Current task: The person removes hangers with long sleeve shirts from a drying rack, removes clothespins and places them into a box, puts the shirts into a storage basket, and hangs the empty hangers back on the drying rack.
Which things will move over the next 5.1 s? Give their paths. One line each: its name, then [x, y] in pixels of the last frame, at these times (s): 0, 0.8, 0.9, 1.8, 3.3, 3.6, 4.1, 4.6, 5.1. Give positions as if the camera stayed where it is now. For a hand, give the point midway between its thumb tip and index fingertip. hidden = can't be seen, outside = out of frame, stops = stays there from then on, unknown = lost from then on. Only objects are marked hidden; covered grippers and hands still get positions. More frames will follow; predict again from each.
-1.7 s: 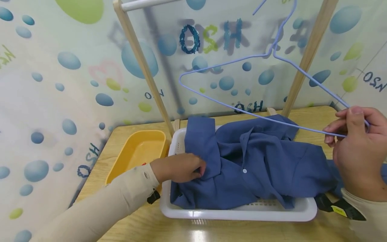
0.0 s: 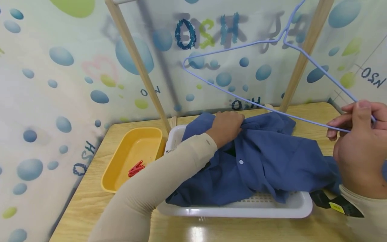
light blue wire hanger: [279, 77] [290, 71] [290, 70] [283, 75] [272, 81] [271, 82] [271, 81] [269, 82] [273, 79]
dark blue long sleeve shirt: [251, 160] [255, 149] [254, 149] [250, 161] [253, 164] [256, 176] [266, 180] [265, 182] [266, 170]
left hand: [238, 127] [244, 114] [242, 116] [223, 158] [238, 165] [276, 150] [285, 163] [279, 165] [263, 154]
right hand: [350, 104] [365, 101] [363, 102] [357, 104] [347, 105] [346, 105] [349, 106] [347, 105] [352, 104]

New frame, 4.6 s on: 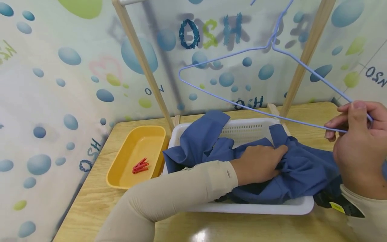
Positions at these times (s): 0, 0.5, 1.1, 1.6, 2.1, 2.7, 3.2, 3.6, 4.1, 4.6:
dark blue long sleeve shirt: [266, 180] [268, 168] [245, 158] [240, 161] [239, 163] [237, 167] [236, 164] [237, 165] [236, 168] [232, 169]
left hand: [280, 164] [265, 152] [242, 144] [230, 152] [233, 159] [237, 160] [235, 170] [229, 170] [226, 166] [225, 172]

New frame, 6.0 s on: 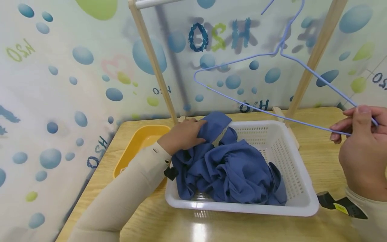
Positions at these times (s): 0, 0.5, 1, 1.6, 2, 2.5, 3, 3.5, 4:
light blue wire hanger: [281, 86] [279, 86] [279, 86] [277, 88] [275, 89] [286, 86] [311, 59] [316, 48] [305, 56]
left hand: [203, 131] [211, 142] [218, 158] [212, 157] [193, 157] [197, 161] [204, 165] [199, 159] [200, 161]
right hand: [352, 108] [352, 108] [351, 109] [347, 110] [342, 110] [358, 105] outside outside [375, 72]

